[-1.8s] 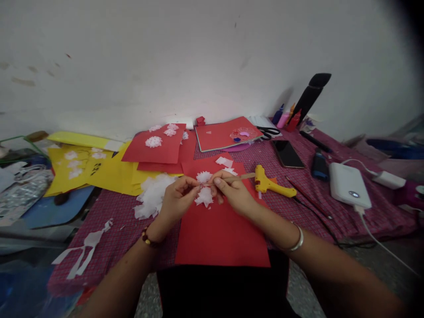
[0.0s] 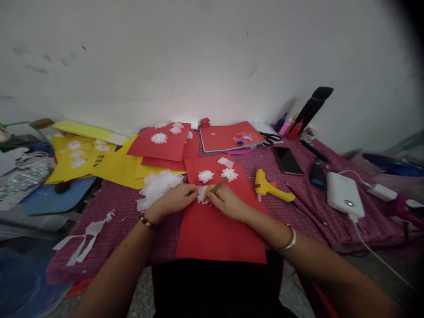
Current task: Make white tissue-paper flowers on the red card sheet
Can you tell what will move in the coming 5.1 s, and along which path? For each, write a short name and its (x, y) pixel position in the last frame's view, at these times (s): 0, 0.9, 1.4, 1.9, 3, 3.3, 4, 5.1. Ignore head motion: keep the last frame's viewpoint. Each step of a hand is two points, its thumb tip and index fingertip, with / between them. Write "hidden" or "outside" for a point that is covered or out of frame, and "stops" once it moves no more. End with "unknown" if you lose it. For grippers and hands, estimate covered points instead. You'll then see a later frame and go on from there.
wooden craft stick: (215, 188) (228, 176) (230, 176) hidden (171, 196) (173, 195) (173, 196) (202, 196)
yellow hot glue gun: (269, 188) (269, 188) (269, 188) (269, 188) (245, 221) (228, 228) (229, 226) (270, 183)
small white tissue piece: (202, 193) (206, 191) (200, 187) (197, 176) (174, 165) (176, 165) (176, 165) (181, 176)
left hand: (197, 194)/(194, 201) (200, 197)/(195, 200) (189, 186)/(195, 184) (203, 176)/(212, 188) (183, 170)/(177, 184) (184, 171)/(179, 185) (185, 171)/(178, 185) (190, 175)/(196, 186)
right hand: (209, 193)/(207, 199) (216, 182)/(214, 187) (216, 180)/(214, 183) (206, 195)/(198, 186) (242, 220)/(236, 215) (226, 227)/(225, 226) (227, 223)/(231, 226) (259, 186)/(258, 170)

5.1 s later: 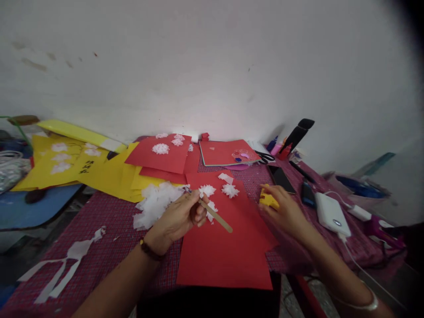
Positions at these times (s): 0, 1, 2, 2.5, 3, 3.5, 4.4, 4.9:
wooden craft stick: (212, 213) (227, 231) (217, 227) (217, 227) (217, 226) (235, 217) (239, 186) (225, 206)
small white tissue piece: (187, 190) (205, 220) (206, 213) (206, 213) (206, 212) (209, 211) hidden hidden
small white tissue square: (200, 199) (200, 199) (200, 199) (200, 199) (200, 199) (200, 199) (211, 195) (219, 200)
left hand: (201, 190)/(205, 202) (173, 178)/(175, 181) (200, 210)/(194, 217) (199, 209)/(194, 217) (200, 210)/(195, 217) (194, 195)/(188, 207) (202, 198)/(202, 200) (192, 193)/(197, 190)
right hand: (261, 203)/(260, 187) (231, 235)/(226, 239) (225, 243)/(221, 247) (226, 243)/(221, 247) (224, 241)/(220, 244) (237, 223)/(235, 225) (242, 180)/(237, 186) (230, 197)/(226, 208)

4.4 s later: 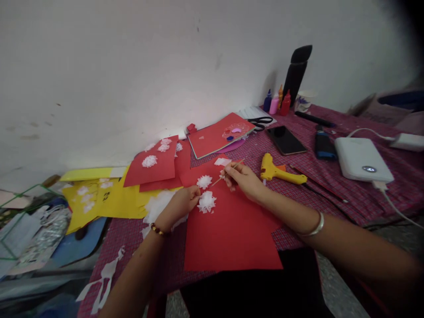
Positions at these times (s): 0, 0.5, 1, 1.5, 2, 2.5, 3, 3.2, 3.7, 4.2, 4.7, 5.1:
wooden craft stick: (225, 174) (211, 202) (212, 201) (219, 192) (216, 193) (218, 188) (216, 186) (212, 190) (213, 189) (215, 182) (218, 184) (224, 182)
small white tissue piece: hidden hidden hidden hidden hidden (172, 198) (193, 200) (193, 199) (192, 196) (194, 194) (199, 198) (205, 196)
left hand: (198, 196)/(200, 198) (186, 195)/(191, 190) (204, 212)/(204, 203) (206, 201)/(204, 203) (169, 194)/(169, 195) (171, 201)/(165, 206) (193, 197)/(191, 201) (193, 196)/(191, 200) (190, 192)/(190, 198) (193, 196)/(193, 193) (199, 198)/(198, 201) (203, 202)/(202, 202)
right hand: (225, 167)/(224, 175) (212, 192)/(215, 203) (213, 191)/(217, 203) (214, 184)/(217, 196) (214, 182)/(217, 192) (217, 176)/(219, 186) (217, 183)/(215, 188) (214, 187)/(214, 194) (214, 186)/(215, 194) (217, 178)/(211, 186) stops

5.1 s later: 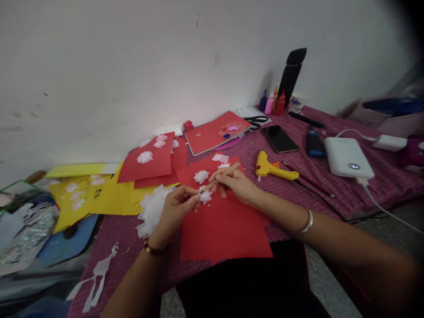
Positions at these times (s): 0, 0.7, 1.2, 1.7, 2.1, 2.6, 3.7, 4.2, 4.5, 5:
wooden craft stick: (221, 177) (221, 180) (220, 182) (219, 181) (220, 181) (217, 185) (217, 191) (220, 185) (217, 191) (220, 186)
small white tissue piece: (202, 191) (207, 197) (210, 203) (206, 199) (206, 196) (204, 193) stops
right hand: (215, 176)/(210, 182) (214, 180)/(215, 188) (212, 184)/(217, 192) (211, 183)/(216, 191) (211, 182)/(216, 190) (209, 190)/(211, 200) (209, 197)/(209, 205) (211, 190)/(211, 198) (209, 197)/(207, 204) (212, 189)/(210, 198)

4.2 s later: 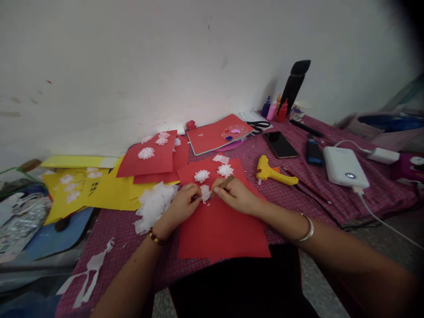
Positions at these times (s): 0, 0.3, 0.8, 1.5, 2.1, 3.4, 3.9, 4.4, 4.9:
left hand: (199, 197)/(202, 201) (200, 197)/(201, 201) (198, 194)/(200, 198) (198, 193)/(197, 200) (194, 201)/(196, 203) (196, 202)/(198, 203) (196, 211)/(203, 212) (196, 205)/(192, 209) (193, 207)/(193, 208)
right hand: (213, 189)/(212, 198) (210, 196)/(208, 203) (214, 188)/(211, 197) (214, 191)/(216, 201) (211, 194)/(209, 204) (213, 188)/(215, 196) (211, 193)/(209, 202) (211, 195)/(207, 201) (211, 198)/(205, 201)

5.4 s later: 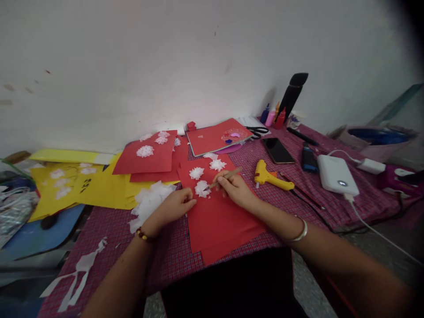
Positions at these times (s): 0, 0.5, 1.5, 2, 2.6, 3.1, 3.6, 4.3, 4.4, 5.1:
left hand: (195, 201)/(189, 204) (191, 196)/(194, 196) (192, 199)/(195, 199) (192, 200)/(195, 199) (193, 199)/(195, 199) (193, 199)/(196, 199) (192, 199)/(196, 195) (194, 200)/(199, 194) (195, 201)/(200, 196) (195, 199)/(199, 200)
right hand: (217, 177)/(214, 186) (220, 178)/(220, 186) (218, 180)/(217, 188) (217, 182)/(216, 190) (215, 185)/(215, 194) (213, 187)/(212, 195) (216, 183)/(213, 190) (214, 185)/(213, 193) stops

